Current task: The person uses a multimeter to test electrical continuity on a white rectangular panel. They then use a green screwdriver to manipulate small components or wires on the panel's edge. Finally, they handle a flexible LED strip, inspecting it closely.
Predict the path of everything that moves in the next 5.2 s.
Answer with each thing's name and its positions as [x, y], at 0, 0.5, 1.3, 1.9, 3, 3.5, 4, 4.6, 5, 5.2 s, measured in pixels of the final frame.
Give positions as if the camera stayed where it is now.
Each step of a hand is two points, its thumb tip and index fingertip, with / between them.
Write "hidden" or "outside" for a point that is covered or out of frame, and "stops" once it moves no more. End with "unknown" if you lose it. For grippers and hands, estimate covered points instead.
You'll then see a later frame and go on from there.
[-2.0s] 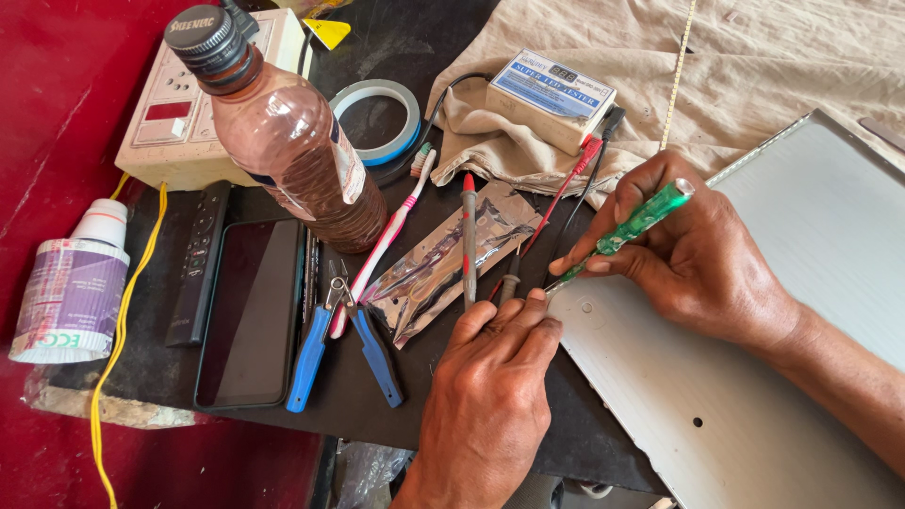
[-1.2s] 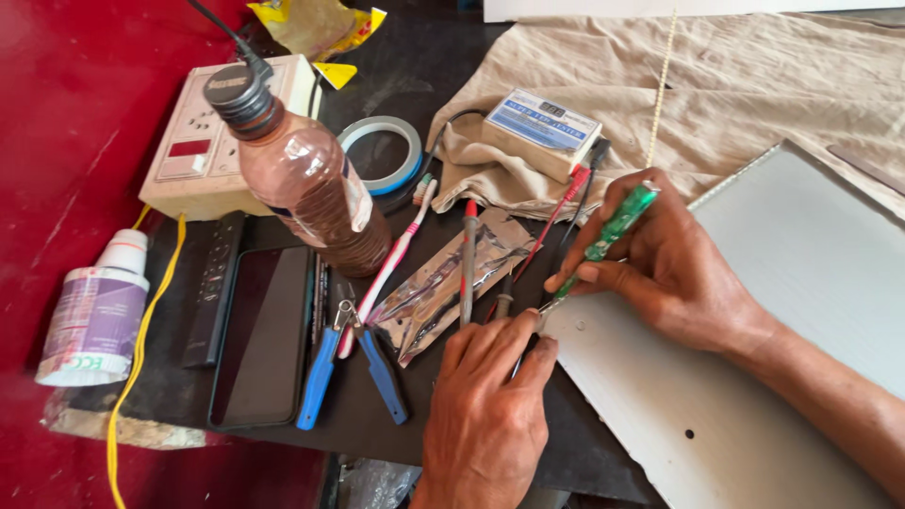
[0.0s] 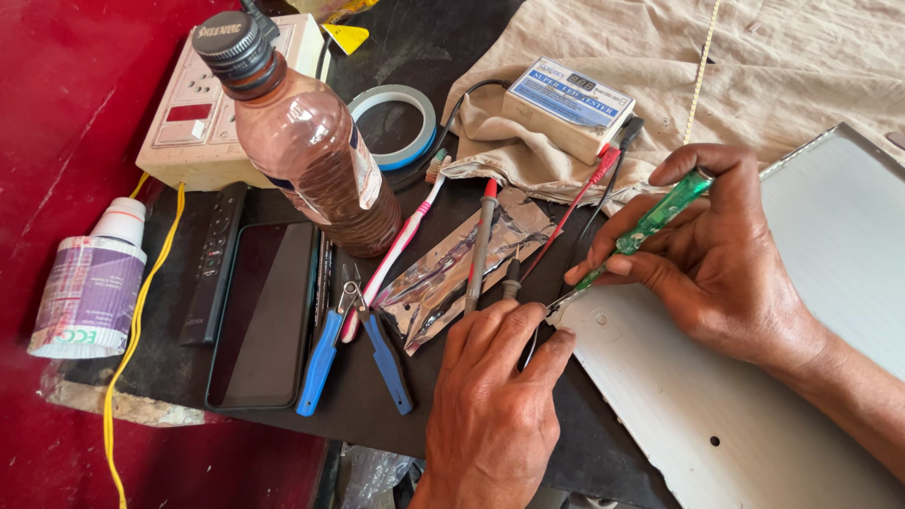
green screwdriver: [632, 240] [628, 245] [638, 241] [629, 243] [614, 255] [605, 233] [591, 233] [608, 244] [603, 249] [600, 249]
right hand: [627, 252]/[655, 182] [625, 258]/[662, 197] [632, 250]/[676, 189] [630, 253]/[664, 199] [614, 260]/[643, 214] [604, 244]/[614, 173] [592, 248]/[598, 175] [608, 255]/[628, 195] [602, 257]/[617, 200] [599, 257]/[618, 203]

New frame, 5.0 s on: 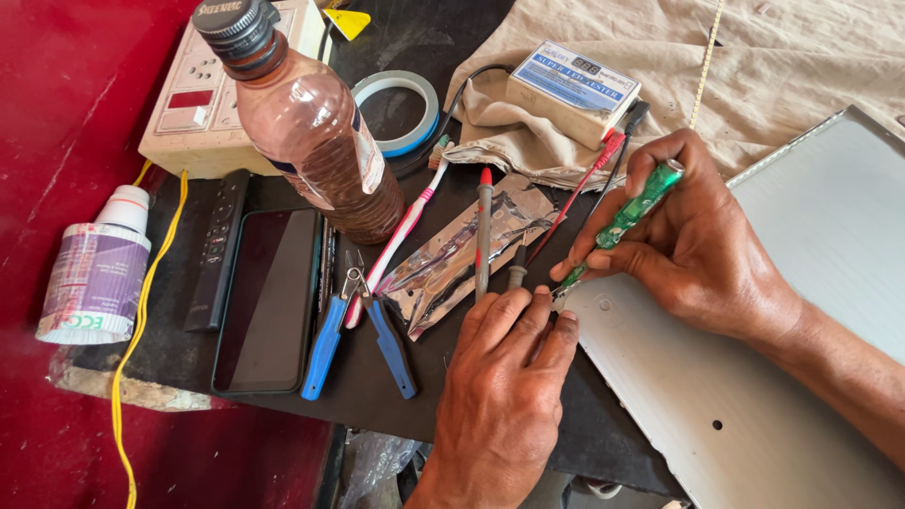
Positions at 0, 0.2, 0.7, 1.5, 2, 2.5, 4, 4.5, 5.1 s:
green screwdriver: [614, 233] [611, 233] [608, 229] [603, 228] [620, 221] [689, 192] [644, 217] [649, 252] [708, 289]
left hand: [561, 349]/[567, 307] [561, 350]/[566, 308] [563, 354]/[565, 310] [561, 353]/[565, 311] [552, 359]/[565, 312] [549, 356]/[565, 316] [540, 327]/[539, 316] [554, 324]/[553, 293] [562, 332]/[554, 291]
right hand: [612, 242]/[630, 183] [609, 242]/[631, 186] [605, 240]/[622, 180] [593, 242]/[614, 184] [609, 239]/[634, 163] [691, 200]/[742, 124] [629, 241]/[670, 170] [628, 275]/[653, 235] [667, 314]/[658, 288]

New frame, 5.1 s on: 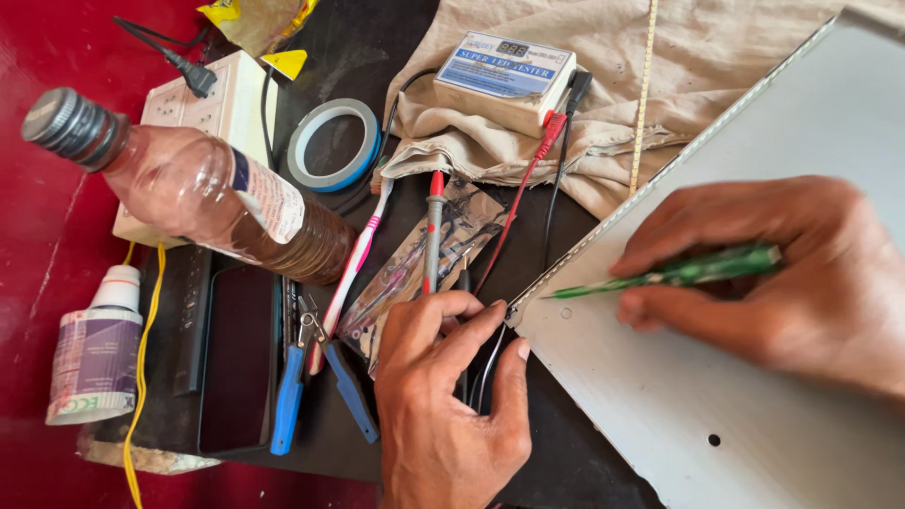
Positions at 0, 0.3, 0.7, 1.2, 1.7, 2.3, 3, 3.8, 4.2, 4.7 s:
green screwdriver: [676, 274] [647, 310] [634, 309] [634, 306] [634, 304] [615, 296] [590, 305] [590, 293] [618, 290] [643, 267]
right hand: [631, 312]/[616, 282] [632, 329]/[618, 305] [629, 335]/[613, 306] [618, 328]/[611, 306] [620, 324]/[611, 306] [598, 317]/[597, 286] [610, 326]/[599, 294] [595, 311]/[599, 290] [597, 307]/[593, 294] [624, 280]/[615, 276]

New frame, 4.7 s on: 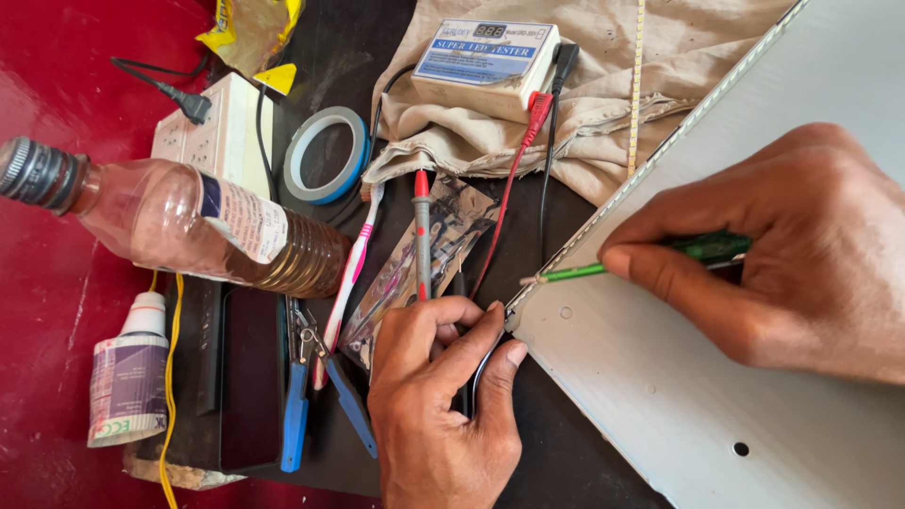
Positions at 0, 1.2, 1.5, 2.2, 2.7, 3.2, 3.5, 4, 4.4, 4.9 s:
green screwdriver: [651, 254] [699, 293] [768, 286] stops
red-tipped test probe: [423, 240] [423, 240] [427, 258] [406, 341] outside [864, 226] [875, 234] [693, 479] [647, 466] [459, 474]
black-tipped test probe: [458, 286] [458, 286] [458, 286] [534, 385] outside outside outside outside outside [693, 427]
thin black and white wires: [477, 379] [533, 482] stops
left hand: [518, 350]/[499, 306] [483, 405]/[401, 316] [409, 402]/[372, 343] [322, 488]/[297, 461] unknown
right hand: [621, 273]/[613, 269] [754, 341]/[726, 296] [669, 495]/[562, 445] [563, 469]/[517, 424] outside [775, 325]/[788, 279] [801, 330]/[818, 287] outside outside outside

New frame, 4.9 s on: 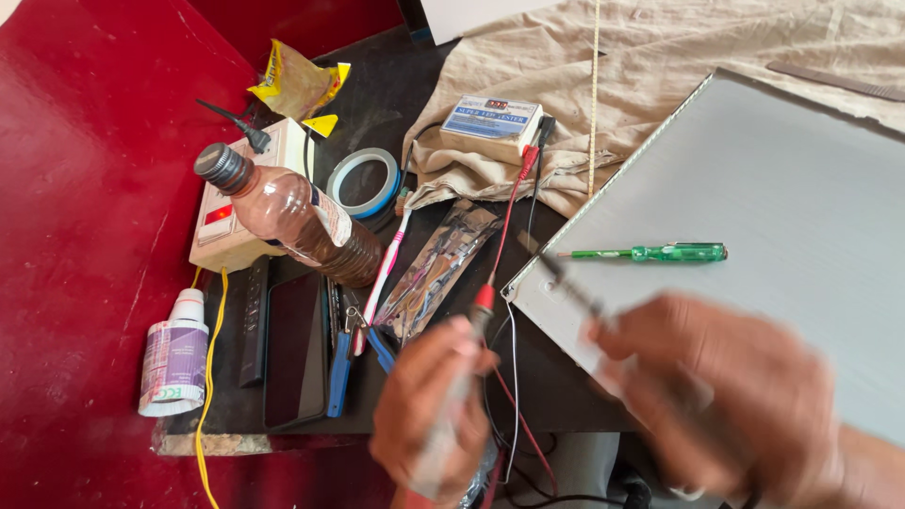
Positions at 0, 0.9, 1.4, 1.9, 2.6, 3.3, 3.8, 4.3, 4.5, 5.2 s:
red-tipped test probe: [455, 389] [443, 365] [444, 366] [449, 362] [451, 360] [453, 359] [456, 359] [461, 357] [449, 364] [454, 352]
black-tipped test probe: [601, 318] [616, 324] [610, 331] [603, 336] [602, 335] [602, 334] [600, 336] [599, 336] [593, 346] [583, 338]
left hand: [484, 353]/[462, 335] [478, 342]/[465, 324] [478, 342]/[467, 325] [480, 340]/[470, 323] [480, 338]/[472, 322] [481, 339]/[472, 323] [480, 340]/[471, 324] [476, 342]/[470, 327] [473, 341]/[468, 328] [470, 338]/[467, 325]
right hand: [599, 369]/[597, 314] [588, 325]/[560, 303] [580, 335]/[549, 305] [578, 340]/[549, 308] [572, 339]/[543, 308] [574, 340]/[543, 310] [571, 341]/[543, 310] [570, 342]/[545, 317] [563, 343]/[536, 320] [558, 346]/[528, 318]

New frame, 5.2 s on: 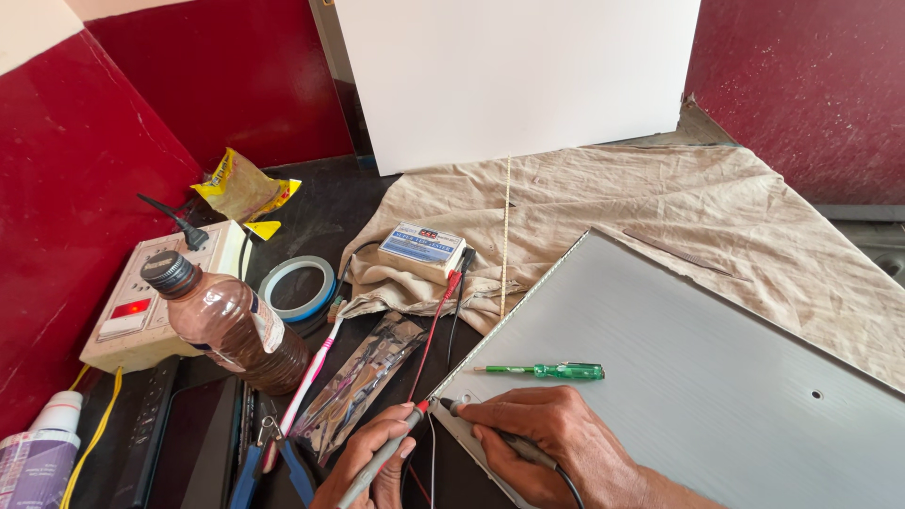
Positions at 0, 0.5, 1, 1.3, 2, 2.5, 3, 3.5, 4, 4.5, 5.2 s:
green screwdriver: [540, 370] [540, 370] [540, 370] [540, 370] [540, 370] [540, 370] [550, 346] [518, 320] [490, 337] [495, 338] [488, 335]
red-tipped test probe: [382, 455] [380, 465] [378, 464] [383, 465] [375, 397] [358, 410] stops
black-tipped test probe: [506, 437] [506, 438] [506, 439] [510, 440] [461, 347] [398, 365] stops
left hand: [403, 438]/[400, 425] [405, 437]/[403, 428] [403, 438]/[404, 428] [407, 441]/[401, 430] [341, 449]/[348, 392] [394, 506]/[373, 436] [442, 476]/[444, 439] [431, 457]/[427, 412] [439, 457]/[433, 414] stops
right hand: [488, 441]/[463, 414] [487, 440]/[460, 413] [485, 438]/[461, 413] [487, 439]/[464, 416] [456, 387]/[415, 339] [496, 337]/[477, 291] [558, 370]/[555, 340] [517, 320]/[509, 308] [480, 343]/[493, 308] [482, 340]/[505, 306] [473, 339]/[497, 305]

